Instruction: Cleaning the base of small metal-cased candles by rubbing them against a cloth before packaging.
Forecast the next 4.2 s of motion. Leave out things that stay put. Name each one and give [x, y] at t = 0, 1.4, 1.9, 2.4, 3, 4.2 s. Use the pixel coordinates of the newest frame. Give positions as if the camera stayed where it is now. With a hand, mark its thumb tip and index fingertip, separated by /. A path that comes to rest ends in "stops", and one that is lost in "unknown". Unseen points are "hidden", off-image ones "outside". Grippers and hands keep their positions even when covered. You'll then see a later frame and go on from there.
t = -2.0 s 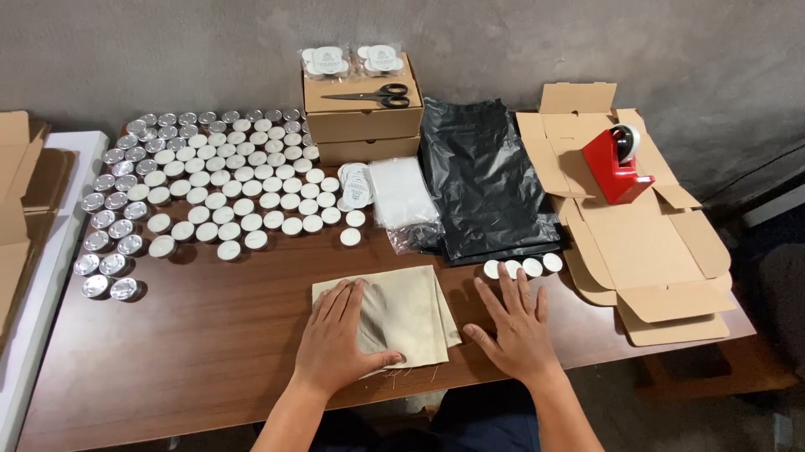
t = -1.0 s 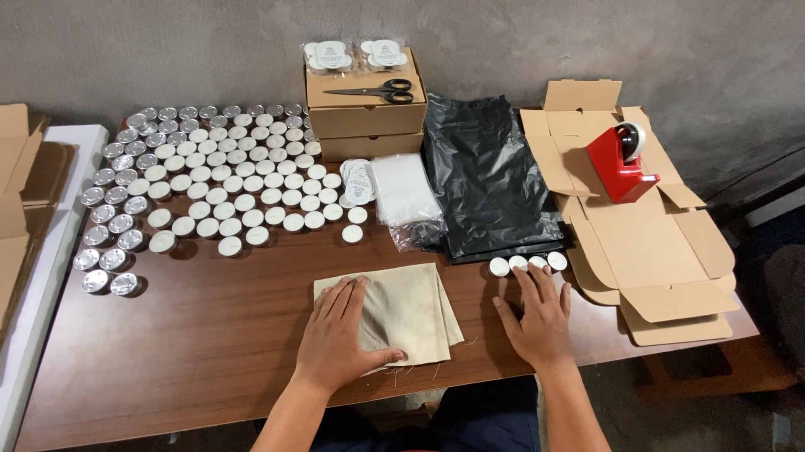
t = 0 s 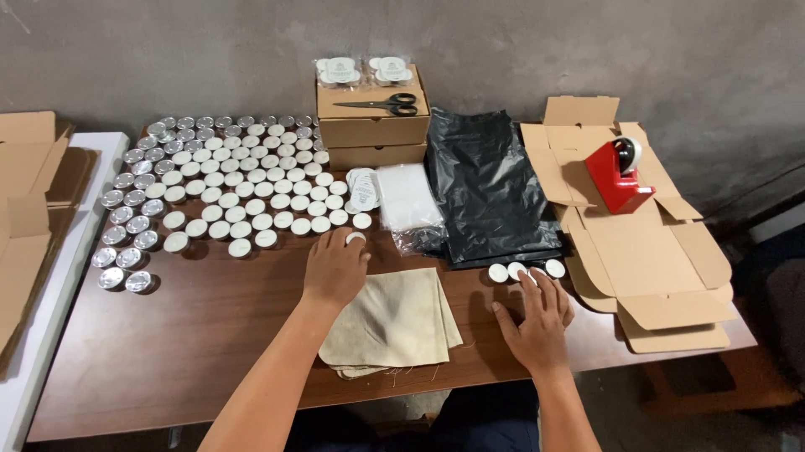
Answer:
white tealight candle in metal cup: [356, 239] [399, 316] [393, 329] [391, 340] [409, 302] [397, 301]
left hand: [363, 256]/[360, 247] [415, 358]/[374, 287] [413, 358]/[374, 287] [407, 356]/[375, 287] [414, 368]/[372, 286] [415, 367]/[374, 287]
right hand: [498, 307]/[519, 275] [389, 330]/[386, 306] [388, 344]/[381, 321] [392, 355]/[383, 341] [402, 316]/[395, 294] [390, 316]/[394, 292]

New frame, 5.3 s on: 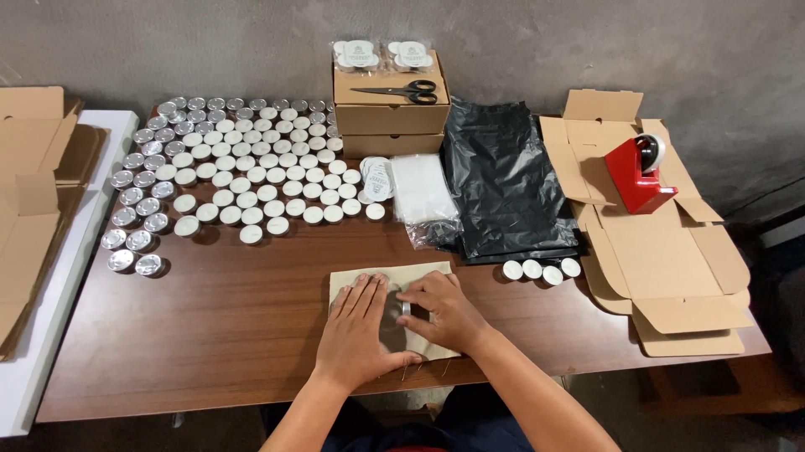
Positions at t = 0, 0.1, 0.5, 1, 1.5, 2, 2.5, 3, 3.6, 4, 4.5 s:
right hand: [400, 322]/[397, 297] [403, 307]/[400, 284] [398, 332]/[394, 307] [399, 312]/[398, 287] [396, 315]/[399, 283] [404, 303]/[400, 293] [402, 308]/[399, 289] [398, 327]/[389, 299] [395, 329]/[388, 302] [394, 328]/[392, 312] [395, 308]/[395, 286]

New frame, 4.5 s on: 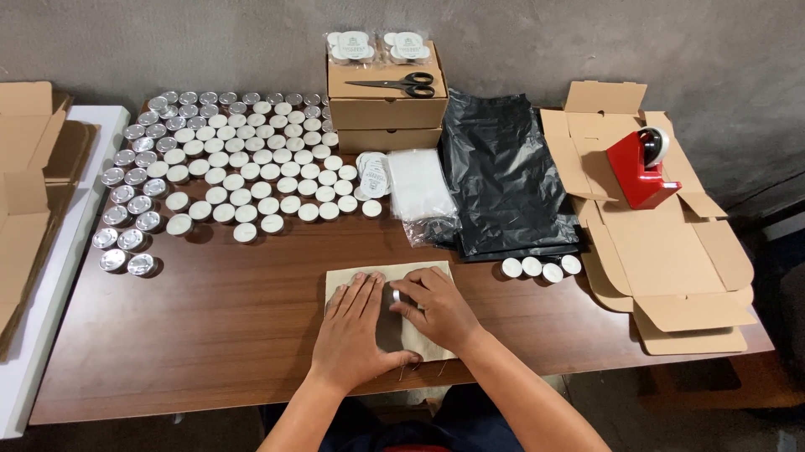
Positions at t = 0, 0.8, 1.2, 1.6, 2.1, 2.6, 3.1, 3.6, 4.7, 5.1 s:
white tealight candle in metal cup: [396, 296] [414, 287] [405, 306] [400, 294] [401, 299] [401, 301] [405, 293] [406, 306] stops
right hand: [393, 306]/[392, 284] [400, 299]/[399, 278] [396, 317]/[390, 297] [401, 302]/[394, 285] [393, 307]/[390, 284] [396, 313]/[399, 291] [403, 296]/[400, 284] [400, 321]/[396, 301] [397, 318]/[397, 293] [400, 314]/[397, 290]

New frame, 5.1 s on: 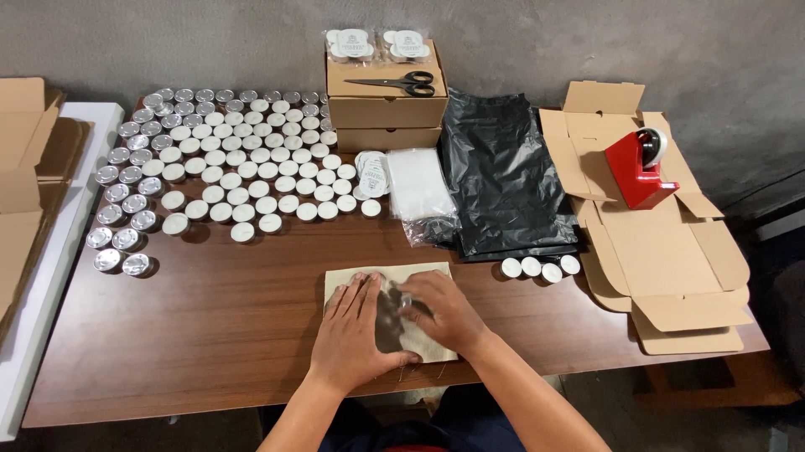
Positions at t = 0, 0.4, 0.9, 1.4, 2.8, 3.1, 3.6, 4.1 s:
white tealight candle in metal cup: [406, 301] [405, 311] [405, 301] [406, 302] [413, 292] [414, 300] [438, 297] [570, 302]
right hand: [400, 314]/[397, 290] [397, 328]/[395, 301] [396, 314]/[401, 292] [402, 305]/[400, 299] [408, 301]/[405, 275] [407, 310]/[403, 290] [451, 287]/[427, 283] [555, 306]/[569, 293]

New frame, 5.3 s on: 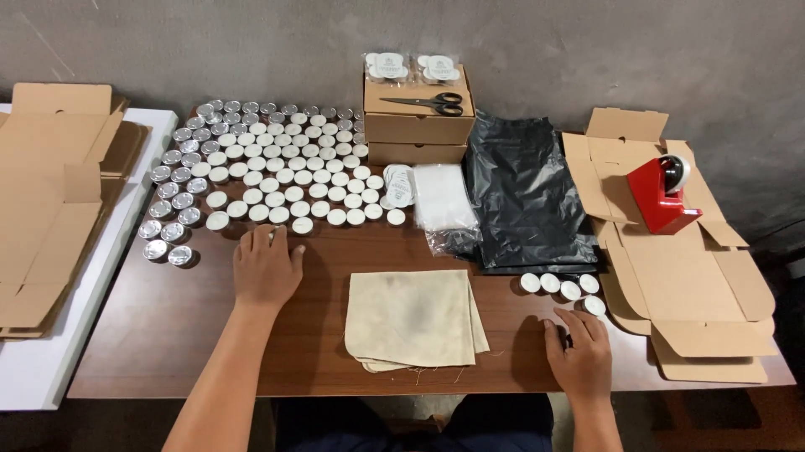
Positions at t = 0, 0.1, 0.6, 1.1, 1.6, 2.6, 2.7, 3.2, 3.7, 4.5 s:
white tealight candle in metal cup: [270, 235] [269, 236] [416, 319] [416, 315] [434, 292] [414, 327] [441, 291] [448, 281] [442, 292] [445, 286]
left hand: [298, 249]/[282, 235] [290, 250]/[282, 239] [420, 330]/[425, 309] [429, 357]/[392, 281] stops
right hand: [550, 323]/[556, 310] [550, 323]/[556, 310] [549, 323]/[555, 310] [441, 331]/[439, 302] [426, 301]/[426, 278] [407, 342]/[403, 319] [429, 299]/[422, 278] [441, 292]/[438, 271] [430, 298]/[428, 275] [434, 292]/[439, 278]

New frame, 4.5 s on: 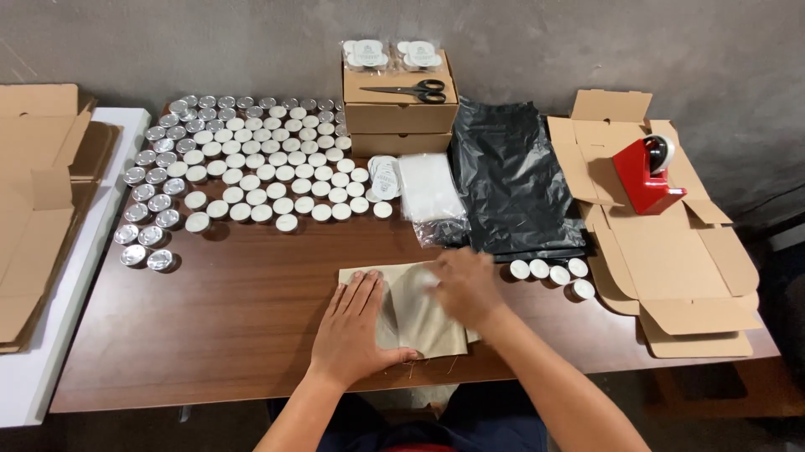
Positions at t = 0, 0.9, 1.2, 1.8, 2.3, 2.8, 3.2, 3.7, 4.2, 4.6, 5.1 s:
white tealight candle in metal cup: [431, 280] [432, 276] [408, 297] [410, 300] [407, 299] [404, 308] [408, 313] [403, 294] [407, 298] [407, 316] [407, 303]
left hand: [418, 357]/[380, 277] [416, 356]/[379, 277] [416, 356]/[387, 279] [416, 356]/[389, 292] stops
right hand: [421, 286]/[425, 272] [422, 289]/[422, 275] [405, 310]/[407, 288] [402, 319]/[404, 288] [407, 305]/[404, 291] [402, 319]/[394, 294] [403, 327]/[398, 306] [400, 309]/[401, 279] [408, 305]/[402, 283] [402, 330]/[398, 310] [401, 318]/[398, 290]

